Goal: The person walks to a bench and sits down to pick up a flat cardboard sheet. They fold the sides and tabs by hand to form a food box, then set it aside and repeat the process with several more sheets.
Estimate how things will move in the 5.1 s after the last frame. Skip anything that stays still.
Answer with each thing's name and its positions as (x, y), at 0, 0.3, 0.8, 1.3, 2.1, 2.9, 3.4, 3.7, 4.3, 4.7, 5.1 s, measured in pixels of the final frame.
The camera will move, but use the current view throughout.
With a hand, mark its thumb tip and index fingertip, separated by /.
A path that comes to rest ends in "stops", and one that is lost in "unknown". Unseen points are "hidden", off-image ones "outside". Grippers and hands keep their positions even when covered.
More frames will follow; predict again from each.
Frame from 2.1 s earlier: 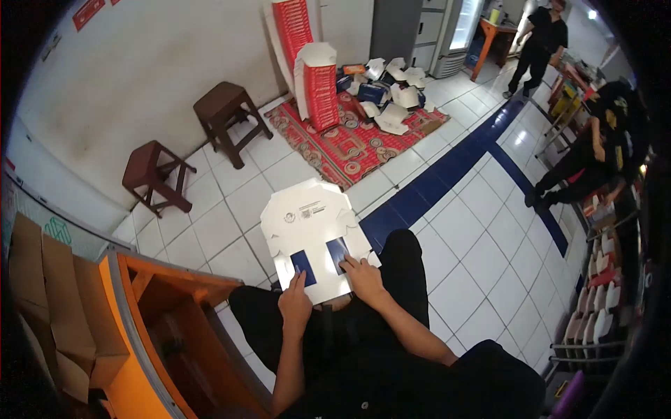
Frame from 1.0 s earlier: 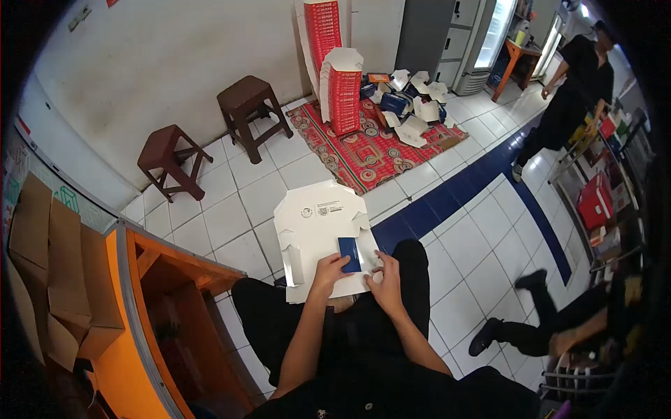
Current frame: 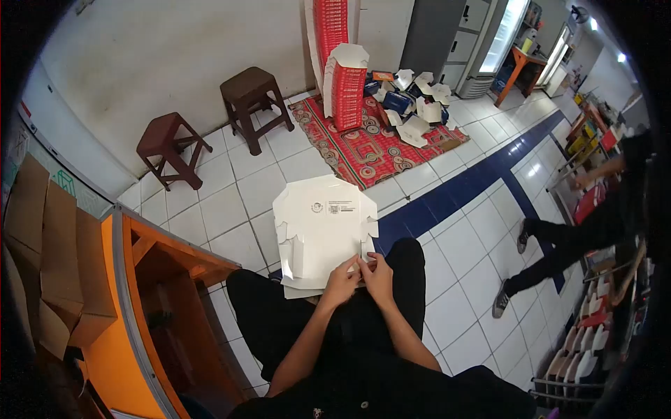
white and blue cardboard food box: (326, 235) (331, 235) (324, 252) (301, 235) (320, 235) (339, 250) (323, 249) (317, 252) (311, 266) (318, 267) (314, 256)
left hand: (356, 273)/(355, 256) (286, 247)/(274, 238) (314, 273)/(309, 262) (303, 250)/(290, 245) (311, 256)/(309, 258) (316, 269)/(308, 263) (298, 265)/(294, 264) (352, 265)/(346, 265) (337, 259)/(338, 262) (299, 308)/(298, 296) (295, 295)/(295, 293)
right hand: (361, 260)/(367, 254) (372, 262)/(373, 258) (378, 263)/(378, 257) (333, 303)/(333, 282) (331, 288)/(334, 276) (317, 282)/(318, 268) (363, 235)/(367, 233) (356, 245)/(360, 246) (349, 264)/(354, 264) (352, 296)/(351, 279) (349, 288)/(350, 286)

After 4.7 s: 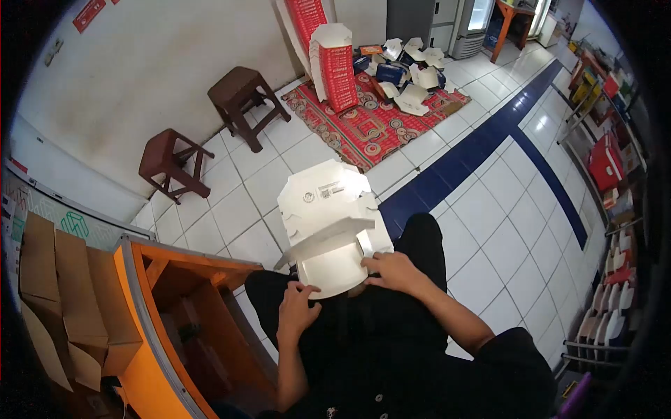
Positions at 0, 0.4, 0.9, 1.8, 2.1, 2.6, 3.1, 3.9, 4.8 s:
white and blue cardboard food box: (330, 258) (326, 247) (356, 81) hidden hidden hidden hidden hidden hidden
white and blue cardboard food box: (327, 195) (327, 195) (327, 195) (328, 226) (326, 223) (324, 224) (322, 219) (330, 222) (310, 217)
left hand: (317, 302)/(314, 290) (313, 289)/(313, 287) (274, 274)/(255, 262) (310, 261)/(300, 254) (320, 266)/(317, 243) (353, 237)/(344, 235) (350, 235)/(350, 231) (308, 240)/(293, 230) (321, 240)/(317, 242)
right hand: (369, 283)/(366, 265) (366, 274)/(367, 271) (382, 123)/(391, 86) (378, 230)/(380, 219) (360, 253)/(364, 229) (369, 250)/(366, 231) (377, 249)/(378, 246) (375, 239)/(376, 232) (342, 274)/(347, 266)

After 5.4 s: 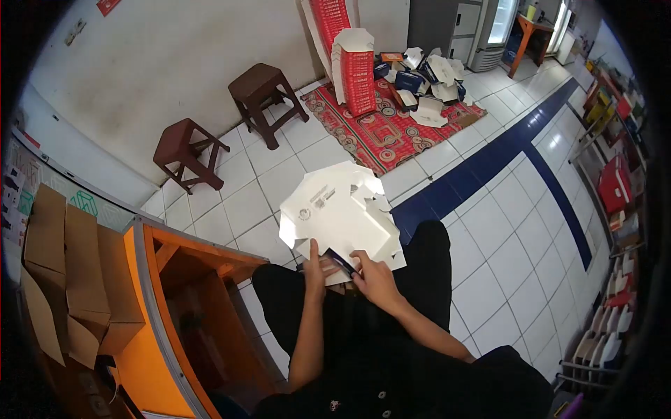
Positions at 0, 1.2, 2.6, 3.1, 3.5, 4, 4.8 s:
white and blue cardboard food box: (338, 222) (359, 234) (339, 246) (338, 249) (340, 247) (415, 53) hidden
white and blue cardboard food box: hidden (333, 189) (333, 189) (333, 189) (333, 189) (333, 189) (343, 225)
left hand: (312, 242)/(323, 248) (329, 259)/(326, 257) (368, 251)/(371, 254) (330, 291)/(327, 277) (321, 287)/(319, 282) (288, 275)/(266, 258) (314, 258)/(305, 251)
right hand: (355, 274)/(356, 266) (342, 267)/(345, 245) (371, 239)/(377, 241) (373, 277)/(374, 262) (368, 276)/(376, 273) (406, 108)/(426, 76) (389, 239)/(396, 228)

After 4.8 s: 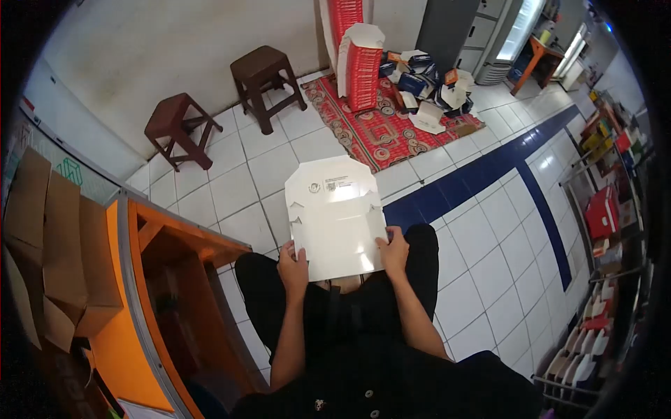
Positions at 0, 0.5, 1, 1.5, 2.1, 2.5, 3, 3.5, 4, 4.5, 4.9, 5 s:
white and blue cardboard food box: (337, 219) (334, 219) (337, 221) (336, 217) (338, 213) (342, 220) (353, 223) (351, 208) (320, 223) (326, 236) (323, 240) (321, 242)
left hand: (301, 250)/(293, 242) (310, 255)/(299, 238) (317, 263)/(317, 242) (357, 230)/(352, 235) (360, 244)/(357, 235) (363, 259)/(361, 244) (303, 230)/(301, 234) (317, 227)/(317, 228) (325, 246)/(325, 248) (324, 252)/(325, 254) (315, 242)/(314, 248) (316, 247)/(315, 250)
right hand: (379, 238)/(388, 228) (366, 244)/(370, 228) (361, 255)/(366, 231) (365, 262)/(373, 241) (365, 255)/(370, 247) (367, 254)/(369, 248) (379, 247)/(377, 246) (341, 279)/(345, 254) (346, 269)/(353, 266) (342, 278)/(346, 274) (341, 255)/(341, 247) (338, 254)/(339, 246)

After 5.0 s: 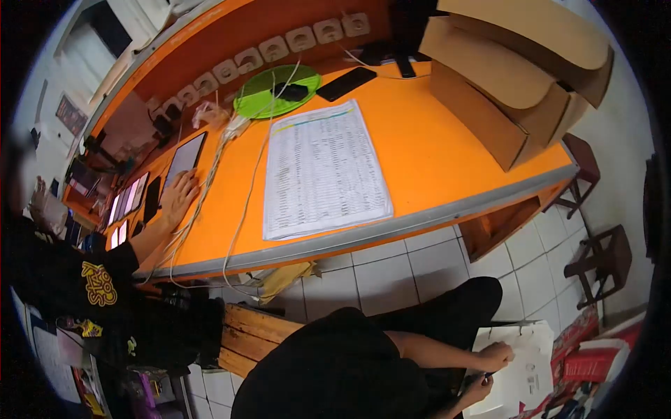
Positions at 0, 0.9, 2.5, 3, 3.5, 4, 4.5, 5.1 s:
white and blue cardboard food box: (512, 372) (503, 384) (501, 370) (502, 369) (504, 368) (530, 377) hidden hidden
white and blue cardboard food box: hidden (539, 352) (539, 352) (539, 352) (539, 352) (539, 352) (508, 361) (509, 361)
left hand: (504, 363)/(502, 362) (502, 360)/(503, 354) (472, 348)/(480, 348) unknown
right hand: (483, 374)/(487, 373) (505, 411)/(509, 415) (464, 395)/(470, 394) unknown

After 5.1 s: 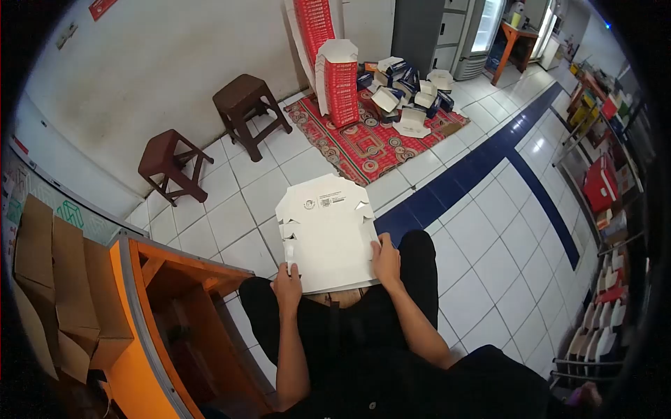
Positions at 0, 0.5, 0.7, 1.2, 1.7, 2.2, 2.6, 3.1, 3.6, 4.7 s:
white and blue cardboard food box: (328, 235) (328, 235) (328, 235) (329, 236) (327, 227) (326, 226) (325, 231) (319, 229) (322, 234) (295, 239)
left hand: (299, 267)/(289, 267) (309, 280)/(307, 262) (309, 273)/(308, 260) (351, 245)/(348, 246) (346, 245)/(341, 237) (351, 250)/(347, 239) (347, 256)/(343, 246) (358, 261)/(352, 254) (292, 250)/(286, 247) (303, 260)/(298, 251)
right hand: (371, 245)/(381, 240) (361, 266)/(354, 252) (362, 263)/(355, 249) (372, 272)/(365, 250) (355, 265)/(360, 255) (361, 259)/(360, 255) (355, 266)/(357, 262) (358, 258)/(360, 257) (373, 253)/(377, 247) (342, 256)/(355, 237)

